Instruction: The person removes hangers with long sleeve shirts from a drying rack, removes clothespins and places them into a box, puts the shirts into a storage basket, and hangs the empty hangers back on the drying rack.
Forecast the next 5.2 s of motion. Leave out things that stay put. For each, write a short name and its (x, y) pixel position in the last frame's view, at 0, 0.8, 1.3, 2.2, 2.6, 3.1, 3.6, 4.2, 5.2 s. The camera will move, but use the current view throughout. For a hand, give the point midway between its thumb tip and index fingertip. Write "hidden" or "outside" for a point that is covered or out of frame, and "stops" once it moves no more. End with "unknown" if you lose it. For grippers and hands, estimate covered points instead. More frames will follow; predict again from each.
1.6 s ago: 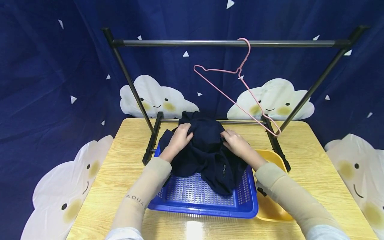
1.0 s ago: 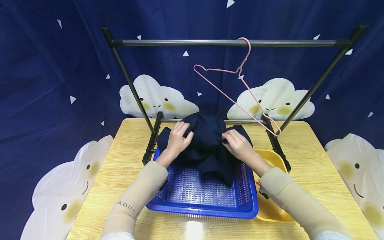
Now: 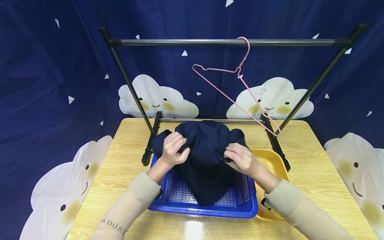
dark navy long sleeve shirt: (204, 157) (204, 165) stops
left hand: (188, 142) (192, 152) (195, 151) (196, 157) (196, 161) (195, 165) (195, 165) (197, 153) (194, 133)
right hand: (226, 155) (224, 165) (223, 164) (224, 163) (222, 163) (221, 168) (221, 168) (222, 159) (221, 132)

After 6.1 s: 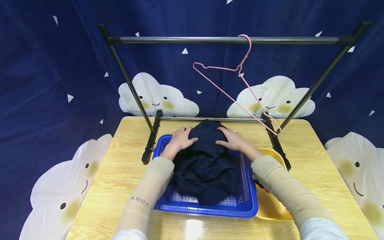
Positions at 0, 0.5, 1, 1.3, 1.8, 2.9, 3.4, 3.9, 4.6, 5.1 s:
dark navy long sleeve shirt: (206, 163) (206, 163) (206, 162) (206, 161) (205, 159) (205, 165) (204, 169) (204, 171) stops
left hand: (197, 132) (199, 134) (198, 135) (198, 134) (197, 136) (193, 148) (193, 155) (195, 156) (200, 164) (201, 166)
right hand: (218, 135) (217, 137) (218, 137) (217, 137) (217, 140) (213, 159) (212, 166) (213, 163) (215, 163) (213, 166)

